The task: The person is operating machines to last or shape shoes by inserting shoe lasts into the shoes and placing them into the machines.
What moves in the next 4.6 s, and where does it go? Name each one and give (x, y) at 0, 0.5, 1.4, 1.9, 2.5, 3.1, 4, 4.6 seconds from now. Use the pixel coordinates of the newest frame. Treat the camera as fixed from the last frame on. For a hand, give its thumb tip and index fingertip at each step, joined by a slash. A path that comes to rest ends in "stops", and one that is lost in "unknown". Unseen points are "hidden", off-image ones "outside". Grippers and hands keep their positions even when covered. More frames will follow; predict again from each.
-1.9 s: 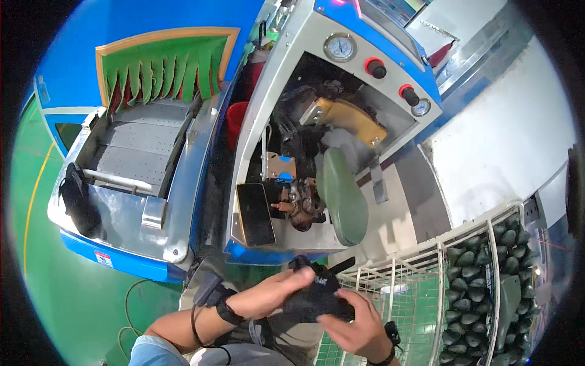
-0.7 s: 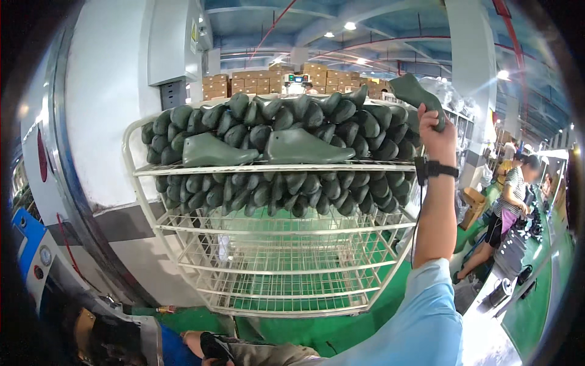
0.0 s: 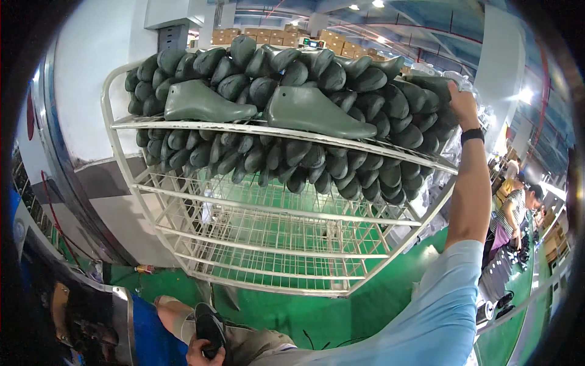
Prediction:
green shoe last: (433, 88) (446, 97) hidden hidden hidden hidden hidden hidden
black sneaker with white logo: hidden hidden hidden hidden hidden hidden outside (118, 345)
right hand: (445, 79)/(453, 103) (459, 100)/(458, 103) (183, 271)/(173, 253) outside (170, 343)/(169, 341) (185, 327)/(183, 322) outside (133, 320)/(114, 312)

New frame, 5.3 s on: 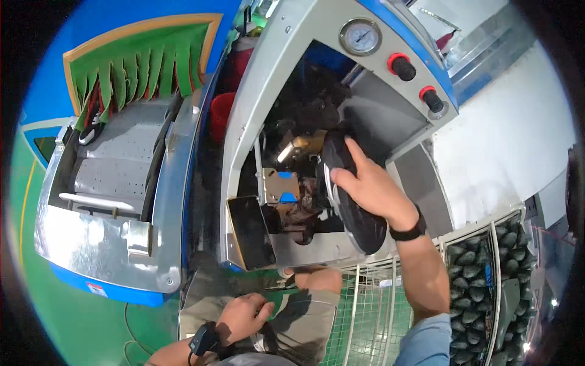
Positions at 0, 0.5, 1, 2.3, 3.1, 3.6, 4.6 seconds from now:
black sneaker with white logo: (352, 194) (377, 173) (337, 334) (76, 263) (54, 235) stops
black sneaker with white logo: (91, 130) hidden hidden hidden (90, 124) (194, 273) (366, 218)
green shoe last: hidden hidden hidden hidden hidden (160, 251) (334, 188)
left hand: (272, 307)/(265, 308) (272, 311)/(267, 306) (268, 299)/(292, 298) (46, 279)/(50, 264) (97, 135)/(83, 128) (183, 294)/(155, 248) (312, 271)/(307, 277)
right hand: (335, 183)/(349, 143) (338, 190)/(369, 144) (323, 348)/(329, 342) (438, 280)/(448, 271) (335, 308)/(332, 299) (256, 326)/(267, 288) (365, 211)/(386, 166)

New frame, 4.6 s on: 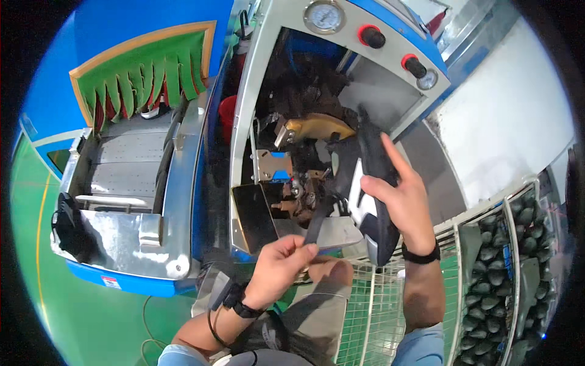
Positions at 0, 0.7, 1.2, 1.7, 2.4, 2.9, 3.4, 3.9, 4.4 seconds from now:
black sneaker with white logo: (367, 190) (347, 175) (354, 181) (349, 198) (303, 311) (289, 316) (281, 323) (291, 312) (283, 307)
green shoe last: (335, 164) hidden hidden hidden (347, 194) (367, 188) (399, 303) (422, 302) (430, 251)
left hand: (316, 248)/(312, 256) (307, 235)/(314, 246) (305, 251)/(301, 244) (378, 137)/(365, 131) (294, 287)/(301, 287) (296, 337)/(284, 319) (282, 332)/(270, 315) (292, 329)/(279, 314) (289, 323)/(276, 307)
right hand: (366, 183)/(384, 138) (347, 161)/(358, 124) (347, 178)/(386, 151) (341, 181)/(363, 169) (321, 323)/(336, 283) (379, 209)/(360, 185) (384, 324)/(404, 309) (417, 303)/(427, 303) (427, 245)/(423, 252)

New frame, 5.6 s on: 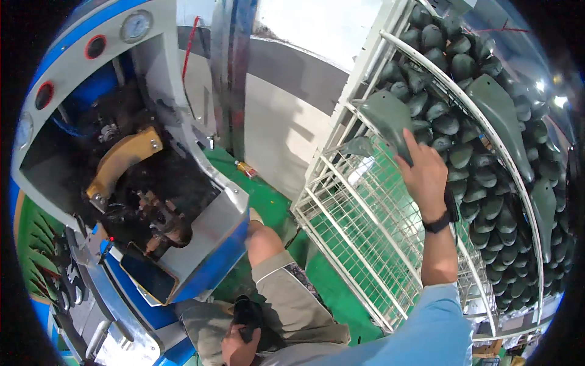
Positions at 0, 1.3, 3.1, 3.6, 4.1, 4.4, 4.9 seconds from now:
green shoe last: (389, 121) (370, 174) hidden hidden hidden hidden hidden
black sneaker with white logo: (247, 318) (247, 318) outside outside hidden hidden hidden
black sneaker with white logo: (65, 314) (65, 314) (65, 314) (65, 314) (65, 314) (65, 314) (58, 270)
left hand: (258, 331)/(242, 329) (258, 331)/(240, 325) outside unknown
right hand: (394, 163)/(402, 134) (368, 178)/(374, 175) (275, 267)/(275, 238) (263, 276)/(255, 251) (253, 264)/(243, 239) (272, 268)/(264, 243) (283, 273)/(279, 247)

